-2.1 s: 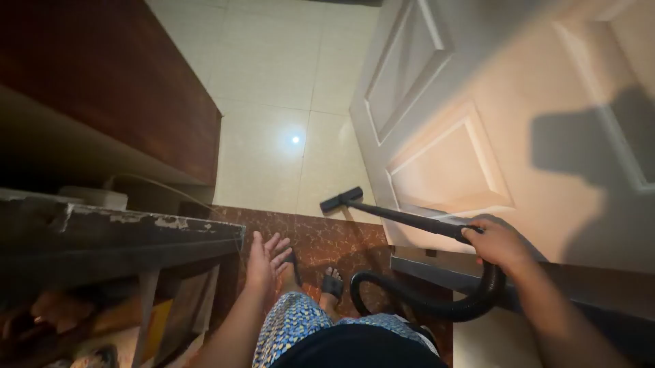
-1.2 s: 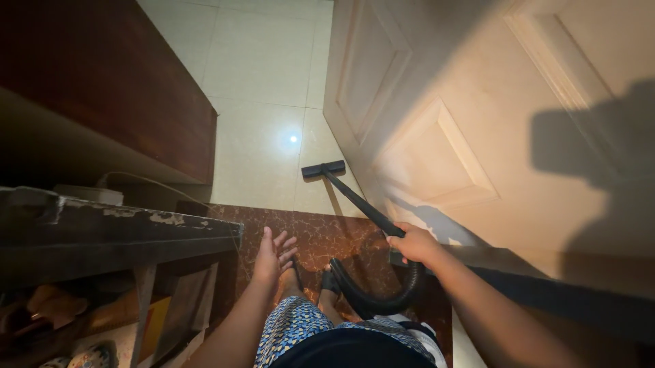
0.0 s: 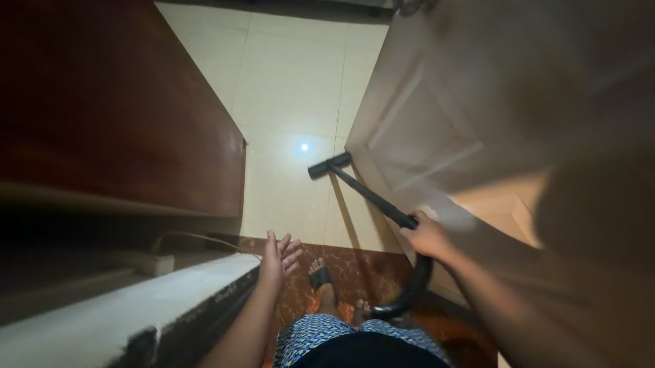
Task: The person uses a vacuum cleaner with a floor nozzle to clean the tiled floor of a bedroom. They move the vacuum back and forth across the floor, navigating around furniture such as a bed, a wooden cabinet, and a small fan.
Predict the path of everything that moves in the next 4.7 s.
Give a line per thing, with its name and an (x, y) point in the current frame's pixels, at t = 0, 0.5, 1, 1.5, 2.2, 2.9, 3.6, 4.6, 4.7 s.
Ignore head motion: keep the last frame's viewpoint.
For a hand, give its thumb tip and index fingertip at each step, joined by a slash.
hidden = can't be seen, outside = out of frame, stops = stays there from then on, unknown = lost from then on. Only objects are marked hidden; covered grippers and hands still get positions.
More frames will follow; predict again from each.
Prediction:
vacuum cleaner with black wand and floor nozzle: (379, 201) (360, 157) (337, 94) (320, 50) (292, 20) (292, 31) (319, 43) (304, 42) (303, 45)
left hand: (270, 233)/(289, 235) (257, 186)/(278, 193) (231, 152)/(255, 161) (232, 94)/(255, 108) (210, 84)/(235, 99) (246, 73)/(261, 91) (345, 46)/(336, 54) (323, 48)/(306, 52) (325, 58)/(307, 64)
right hand: (404, 231)/(411, 217) (377, 182)/(382, 172) (349, 103)/(360, 93) (339, 66)/(345, 55) (317, 31)/(319, 22) (313, 51)/(324, 43) (358, 124)/(363, 116) (334, 80)/(333, 71) (335, 61)/(330, 72)

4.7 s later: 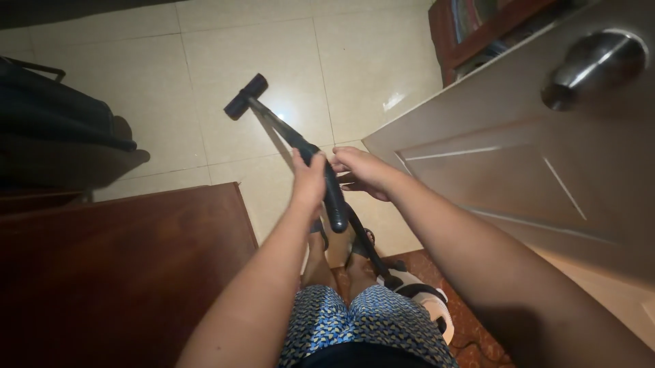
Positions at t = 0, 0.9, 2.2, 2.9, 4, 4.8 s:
vacuum cleaner with black wand and floor nozzle: (287, 133) (353, 95) (419, 43) (382, 45) (353, 31) (399, 66)
left hand: (321, 153)/(295, 148) (247, 163)/(250, 157) (278, 89)/(290, 97) (247, 91)/(271, 96) (305, 30)/outside (247, 10)/(260, 21)
right hand: (334, 154)/(328, 158) (374, 126)/(389, 120) (431, 73)/(442, 72) (384, 80)/(399, 72) (382, 60)/(396, 57) (404, 100)/(415, 109)

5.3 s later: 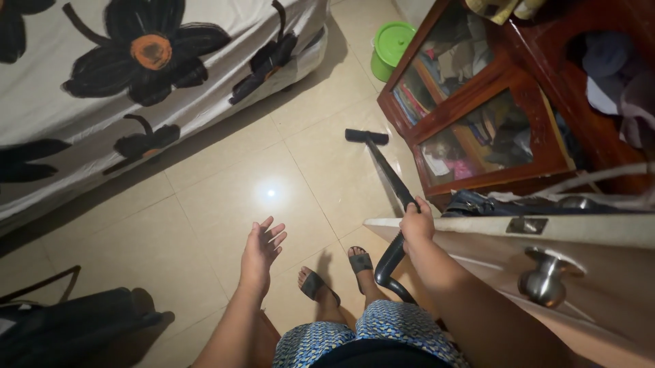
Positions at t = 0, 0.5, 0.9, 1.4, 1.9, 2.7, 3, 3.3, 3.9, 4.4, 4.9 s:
vacuum cleaner with black wand and floor nozzle: (392, 179) (390, 204) (389, 204) (395, 211) (350, 261) (334, 215) (321, 182) (323, 158) (324, 139) (361, 120) (376, 95)
left hand: (255, 224)/(272, 219) (246, 236)/(265, 230) (224, 256)/(244, 248) (231, 251)/(251, 242) (215, 262)/(237, 253) (197, 273)/(221, 261) (202, 277)/(224, 263) (210, 292)/(231, 277) (235, 232)/(255, 224) (226, 236)/(247, 227) (237, 221)/(257, 215)
right hand: (411, 204)/(416, 199) (393, 224)/(399, 222) (386, 221)/(387, 216) (390, 225)/(389, 221) (331, 286)/(343, 279) (337, 246)/(341, 247) (339, 208)/(348, 200) (348, 184)/(356, 175) (354, 160)/(361, 150) (403, 137)/(415, 133) (403, 116)/(411, 120)

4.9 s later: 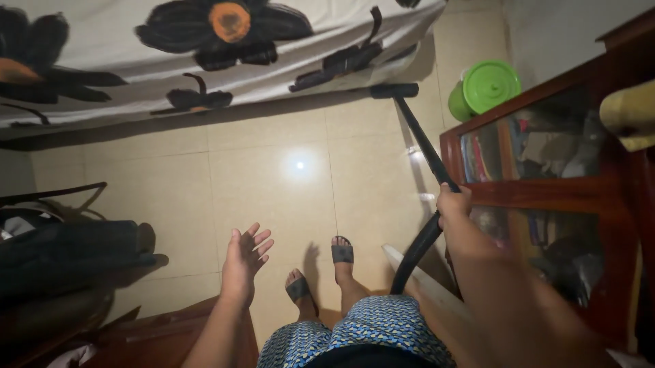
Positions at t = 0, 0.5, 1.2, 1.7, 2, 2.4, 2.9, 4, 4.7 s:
vacuum cleaner with black wand and floor nozzle: (427, 148) (440, 176) (385, 192) (317, 195) (272, 217) (253, 241) (314, 228) (209, 215) (260, 258)
left hand: (235, 231)/(258, 225) (250, 227)/(271, 222) (224, 263)/(248, 255) (171, 314)/(201, 298) (154, 335)/(186, 315) (150, 341)/(183, 319) (152, 347)/(186, 325) outside/(188, 351) outside/(205, 345)
right hand: (444, 183)/(449, 188) (438, 208)/(441, 215) (380, 236)/(391, 229) (320, 244)/(333, 231) (298, 268)/(305, 246) (297, 280)/(298, 255) (370, 252)/(382, 237) (244, 257)/(255, 239) (316, 266)/(321, 246)

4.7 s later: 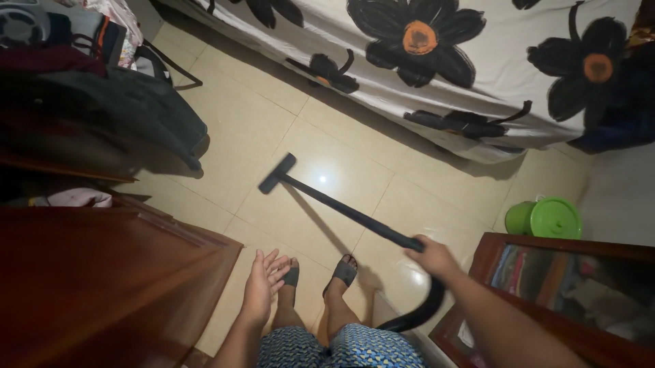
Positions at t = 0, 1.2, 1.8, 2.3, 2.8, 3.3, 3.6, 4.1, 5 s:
vacuum cleaner with black wand and floor nozzle: (353, 214) (393, 263) (358, 227) (355, 193) (370, 229) (352, 174) (331, 240) (353, 292) (265, 241)
left hand: (257, 253)/(277, 251) (259, 269)/(278, 268) unknown
right hand: (404, 251)/(412, 239) (423, 326)/(434, 323) (374, 273)/(389, 255) (377, 239)/(374, 232) (395, 285)/(394, 276) (358, 214)/(366, 218) (349, 298)/(366, 291) (396, 343)/(411, 333) (305, 270)/(318, 258)

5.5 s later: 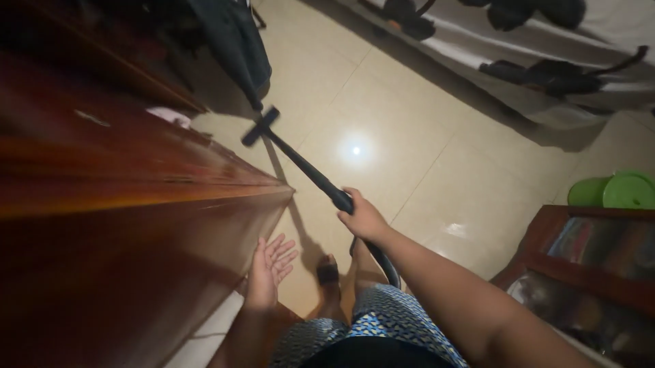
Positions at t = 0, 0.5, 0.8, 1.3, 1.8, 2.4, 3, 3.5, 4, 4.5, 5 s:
vacuum cleaner with black wand and floor nozzle: (310, 171) (293, 191) (282, 192) (333, 186) (387, 184) (407, 201) (415, 237) (452, 268) (447, 223) (388, 163) (359, 135)
left hand: (260, 242)/(284, 236) (273, 254)/(295, 248) (273, 255)/(295, 248) (274, 257)/(296, 252) (275, 244)/(299, 237) (291, 234)/(310, 234) (308, 245)/(323, 246) (317, 236)/(334, 238) (287, 238)/(306, 239) (261, 238)/(285, 237) (291, 183)/(313, 187)
right hand: (339, 212)/(346, 189) (328, 248)/(329, 219) (322, 240)/(322, 213) (390, 208)/(400, 194) (441, 225)/(455, 218) (459, 251)/(468, 259) (438, 297)/(452, 278) (494, 332)/(507, 325) (442, 267)/(460, 262) (382, 215)/(399, 204) (381, 188)/(397, 177)

